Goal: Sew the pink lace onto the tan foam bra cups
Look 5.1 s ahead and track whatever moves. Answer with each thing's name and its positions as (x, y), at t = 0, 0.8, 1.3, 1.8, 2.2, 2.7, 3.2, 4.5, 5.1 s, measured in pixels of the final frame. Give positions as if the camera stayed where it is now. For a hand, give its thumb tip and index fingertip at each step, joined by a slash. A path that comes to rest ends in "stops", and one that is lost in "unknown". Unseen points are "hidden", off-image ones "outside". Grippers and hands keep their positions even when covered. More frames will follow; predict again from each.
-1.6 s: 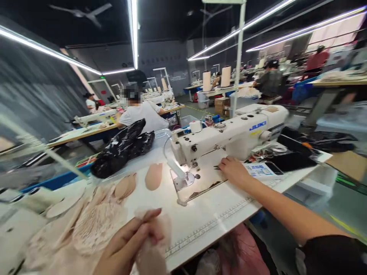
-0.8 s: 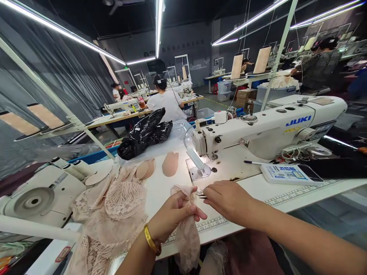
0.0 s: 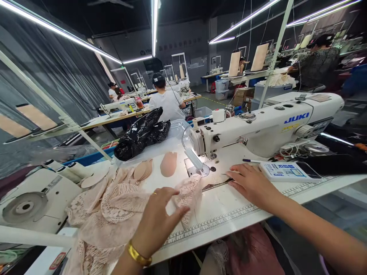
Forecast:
pink lace piece: (189, 197) (192, 214) (195, 221) (199, 222) (197, 251) (187, 235) (191, 212) (185, 186) (184, 174)
tan foam bra cup: (169, 164) (169, 164) (169, 164) (169, 164) (169, 164) (169, 164) (172, 159) (186, 184) (198, 177)
left hand: (182, 206)/(177, 193) (188, 213)/(184, 192) (178, 196)/(179, 200) (173, 207)/(165, 221) (167, 206)/(179, 220) (165, 202)/(161, 216) (174, 163)/(171, 160) (184, 194)/(184, 199) (197, 182)/(197, 189)
right hand: (231, 181)/(227, 177) (202, 203)/(202, 205) (195, 190)/(199, 194) (203, 184)/(207, 189) (199, 189)/(204, 194) (203, 186)/(205, 192) (199, 179)/(199, 181) (199, 186)/(196, 194) (212, 179)/(207, 186)

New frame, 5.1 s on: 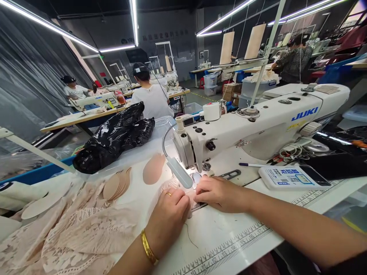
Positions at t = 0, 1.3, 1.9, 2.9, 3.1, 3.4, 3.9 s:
pink lace piece: (170, 191) (191, 198) (192, 199) (158, 241) (160, 257) (177, 273) (190, 270)
tan foam bra cup: (188, 196) (192, 196) (192, 198) (167, 272) outside outside outside
left hand: (186, 202)/(187, 211) (187, 188)/(193, 189) (186, 185)/(190, 186) outside/(198, 272) (165, 263)/(170, 244) (168, 274)/(169, 234) (176, 261)/(182, 234)
right hand: (205, 195)/(200, 205) (205, 187)/(198, 193) (206, 188)/(200, 194) (183, 249)/(182, 217) outside/(184, 256) (214, 244)/(203, 204) outside/(209, 201)

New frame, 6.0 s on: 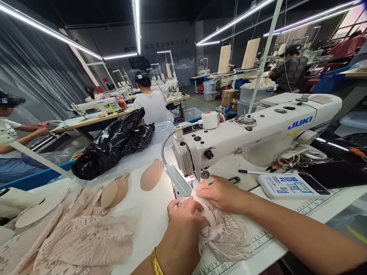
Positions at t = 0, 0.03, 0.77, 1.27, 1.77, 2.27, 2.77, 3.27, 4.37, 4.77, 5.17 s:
pink lace piece: (224, 229) (223, 229) (221, 226) (209, 219) (202, 218) (197, 207) (189, 207) (196, 200) (198, 200) (197, 202) (197, 203)
tan foam bra cup: (205, 212) (205, 211) (206, 208) (197, 202) (195, 204) (191, 197) (186, 203) (184, 203) (189, 205) (187, 202) (185, 203)
left hand: (201, 236)/(207, 228) (201, 234)/(207, 226) (202, 240)/(208, 231) (183, 218)/(189, 220) (179, 218)/(184, 217) (181, 206)/(186, 206) (184, 207)/(183, 199) (191, 231)/(184, 212) (176, 213)/(184, 216) (173, 211)/(178, 211) (176, 209)/(180, 208)

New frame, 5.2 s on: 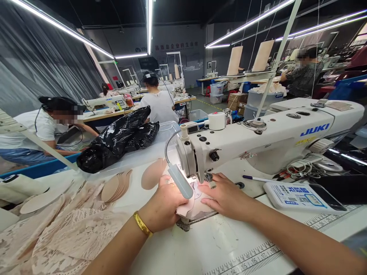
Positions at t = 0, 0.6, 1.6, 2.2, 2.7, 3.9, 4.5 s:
pink lace piece: (198, 206) (201, 204) (199, 202) (195, 206) (176, 189) (166, 182) (166, 182)
tan foam bra cup: (186, 205) (186, 204) (186, 205) (185, 202) (178, 190) (161, 182) (161, 182)
pink lace piece: (92, 231) (92, 231) (92, 231) (92, 231) (92, 231) outside hidden
left hand: (176, 210)/(180, 210) (176, 209)/(178, 211) (184, 207)/(193, 204) (185, 211)/(191, 212) (191, 214)/(193, 218) outside outside
right hand: (203, 198)/(205, 198) (207, 188)/(207, 188) (222, 179)/(225, 183) (210, 203)/(209, 206) (205, 206)/(210, 215) (196, 226)/(192, 228) outside/(176, 229)

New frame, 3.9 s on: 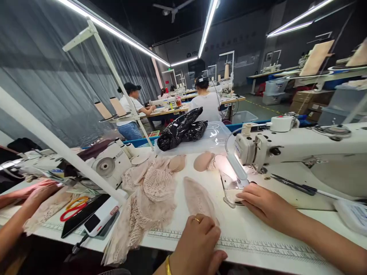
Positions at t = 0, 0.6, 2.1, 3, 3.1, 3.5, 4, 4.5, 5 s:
pink lace piece: (198, 200) (246, 223) (247, 227) (227, 215) (229, 213) (229, 221) hidden (221, 200) (231, 179)
tan foam bra cup: (177, 163) (177, 163) (177, 163) (181, 160) (191, 162) (219, 196) (224, 247) (218, 182) (231, 186)
left hand: (219, 253)/(217, 233) (229, 205)/(227, 219) (220, 207)/(207, 211) (180, 153)/(178, 156) (187, 157)/(184, 157) (213, 185)/(210, 183) (258, 265)/(233, 221) (214, 192)/(207, 195) (228, 188)/(222, 191)
right hand: (243, 199)/(238, 200) (246, 222)/(230, 190) (248, 204)/(248, 205) (235, 188)/(234, 185) (237, 185)/(235, 184) (232, 197)/(233, 185) (249, 232)/(229, 216) (240, 190)/(225, 189) (244, 191)/(236, 198)

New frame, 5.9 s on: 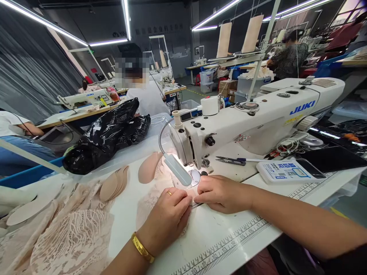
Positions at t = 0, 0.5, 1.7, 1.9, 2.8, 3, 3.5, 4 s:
pink lace piece: (156, 200) (156, 199) (157, 199) (157, 194) (190, 196) (190, 196) (149, 271) outside
tan foam bra cup: (191, 196) (191, 194) (191, 194) (192, 193) (190, 196) (188, 198) outside outside
left hand: (189, 204)/(195, 204) (189, 204)/(194, 206) (188, 202)/(197, 198) (187, 197)/(195, 192) (188, 192)/(183, 195) (184, 194)/(184, 190) outside/(200, 267) (144, 252)/(169, 233)
right hand: (207, 198)/(199, 205) (206, 199)/(198, 206) (204, 194)/(198, 199) (202, 190)/(203, 197) (200, 190)/(195, 195) (199, 193)/(194, 196) (166, 241)/(170, 199) (196, 271)/(193, 211)

